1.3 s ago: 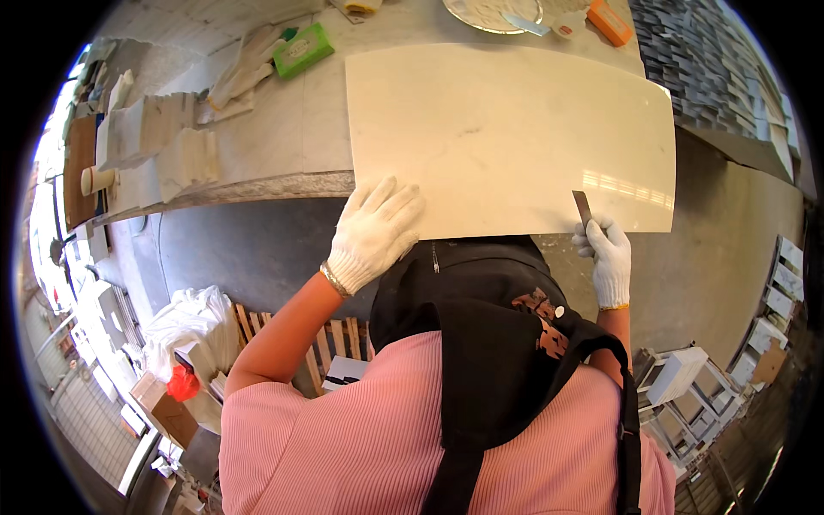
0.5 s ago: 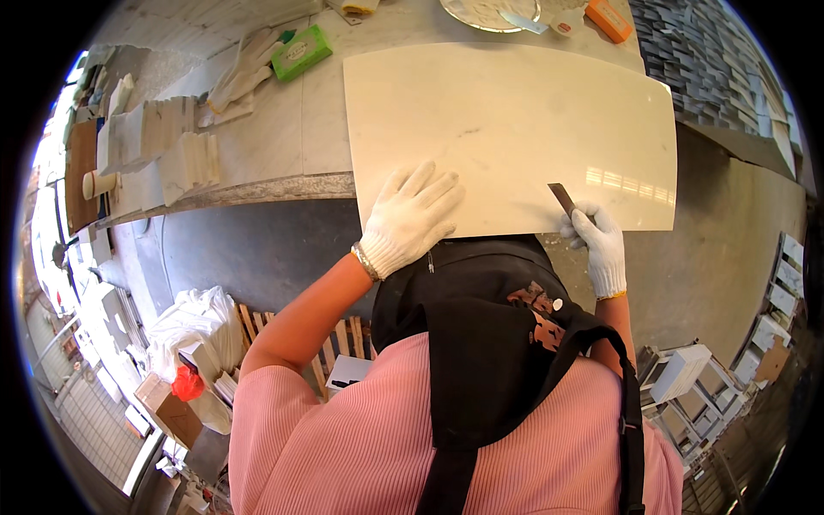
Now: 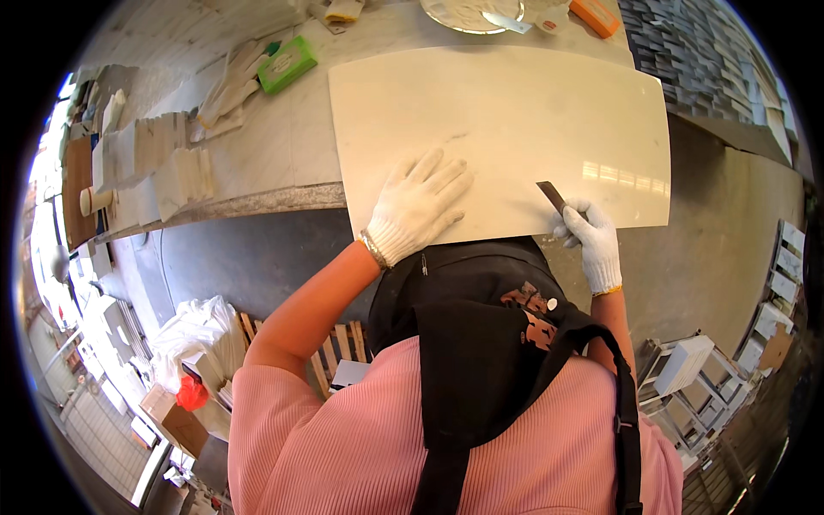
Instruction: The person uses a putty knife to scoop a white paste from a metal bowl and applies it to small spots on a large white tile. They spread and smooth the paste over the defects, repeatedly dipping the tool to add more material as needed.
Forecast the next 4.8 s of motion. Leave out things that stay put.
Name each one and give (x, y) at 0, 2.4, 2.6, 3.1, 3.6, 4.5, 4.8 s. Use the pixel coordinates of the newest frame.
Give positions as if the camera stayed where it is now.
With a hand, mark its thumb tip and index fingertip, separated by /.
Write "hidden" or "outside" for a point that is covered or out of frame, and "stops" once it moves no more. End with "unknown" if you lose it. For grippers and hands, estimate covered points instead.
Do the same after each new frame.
flat metal putty blade: (552, 197) (506, 33) (503, 34) (499, 33) (495, 33) (512, 109) (514, 168)
left hand: (457, 213)/(466, 175) (384, 127)/(370, 98) (385, 128)/(370, 99) (384, 132)/(370, 102) (383, 132)/(369, 102) (384, 121)/(371, 93) (386, 119)/(372, 90)
right hand: (568, 209)/(563, 209) (531, 46)/(525, 40) (524, 43)/(518, 37) (523, 40)/(516, 35) (514, 41)/(510, 38) (540, 121)/(533, 112) (539, 180)/(534, 169)

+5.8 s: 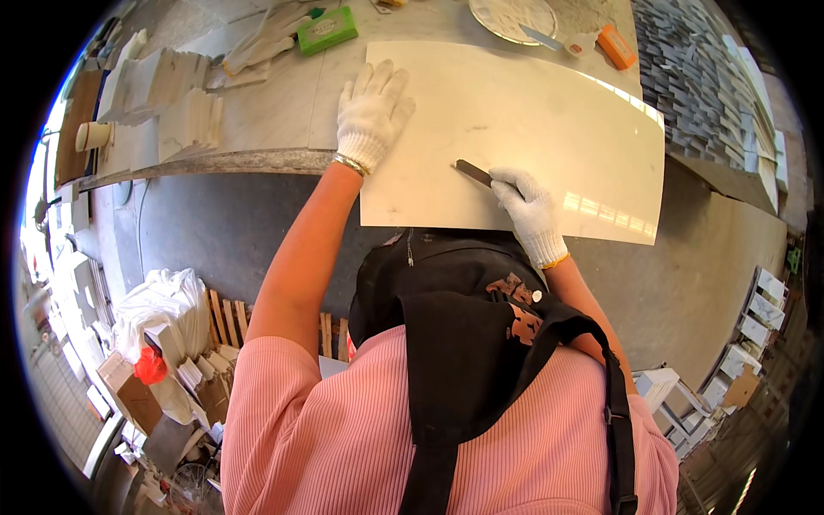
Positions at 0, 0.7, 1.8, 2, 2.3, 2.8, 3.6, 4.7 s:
flat metal putty blade: (475, 174) (473, 171) (467, 175) (463, 171) (466, 165) (484, 162) (365, 195) (365, 182)
small translucent glue bottle: (578, 45) (578, 45) (578, 45) (578, 45) (578, 45) (578, 45) (574, 49) (547, 156)
right hand: (497, 185)/(493, 175) (492, 195)/(489, 175) (490, 195)/(483, 175) (486, 189)/(478, 172) (485, 188)/(480, 169) (492, 194)/(496, 164) (578, 57)/(596, 45) (547, 169)/(549, 152)

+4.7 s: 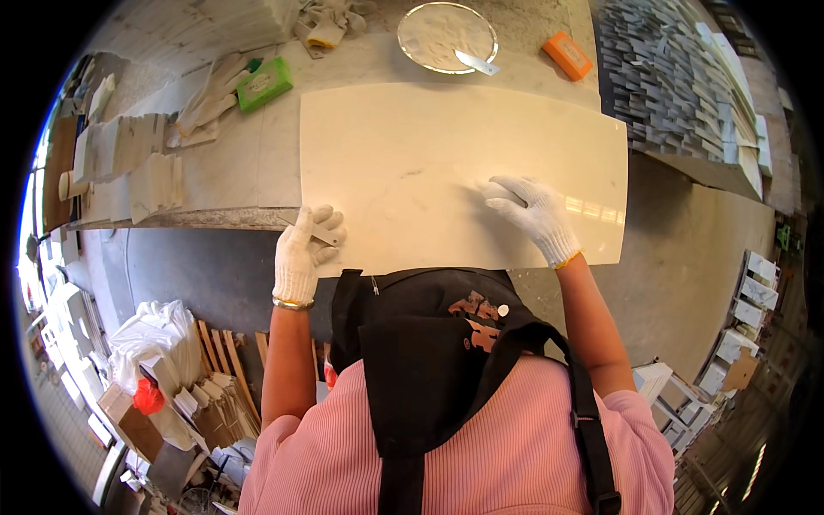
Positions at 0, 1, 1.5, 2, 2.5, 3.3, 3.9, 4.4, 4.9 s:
small translucent glue bottle: (491, 191) (476, 185) (477, 187) (478, 190) (431, 218) (403, 225) (401, 225) (400, 224) (511, 130)

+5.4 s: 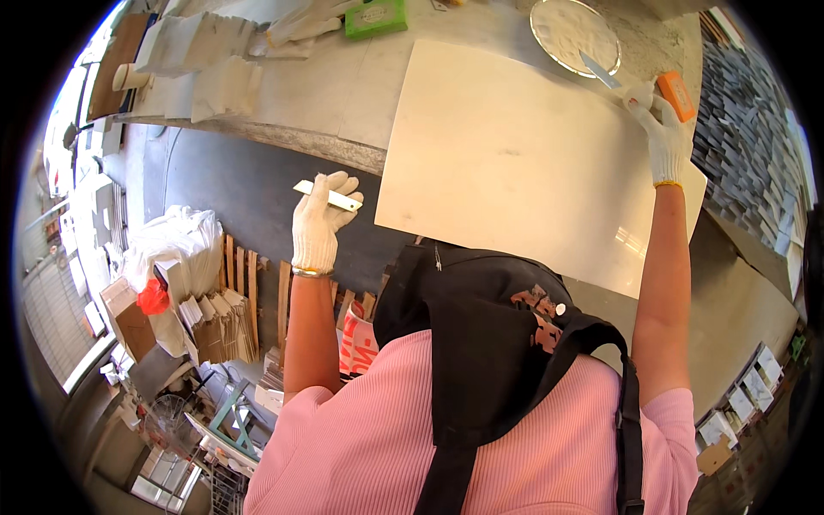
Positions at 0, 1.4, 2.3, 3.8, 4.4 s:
flat metal putty blade: (328, 196) (337, 214) (419, 229) (582, 186) (559, 159)
small translucent glue bottle: (636, 97) (628, 62) (635, 66) stops
left hand: (319, 174)/(343, 176) (328, 193)/(350, 196) (418, 217)/(438, 188) (414, 186)/(389, 146) (436, 98)/(428, 60)
right hand: (632, 102)/(642, 100) (623, 69)/(630, 64) (442, 233)/(439, 215) (580, 207)/(588, 183) (562, 178)/(565, 150)

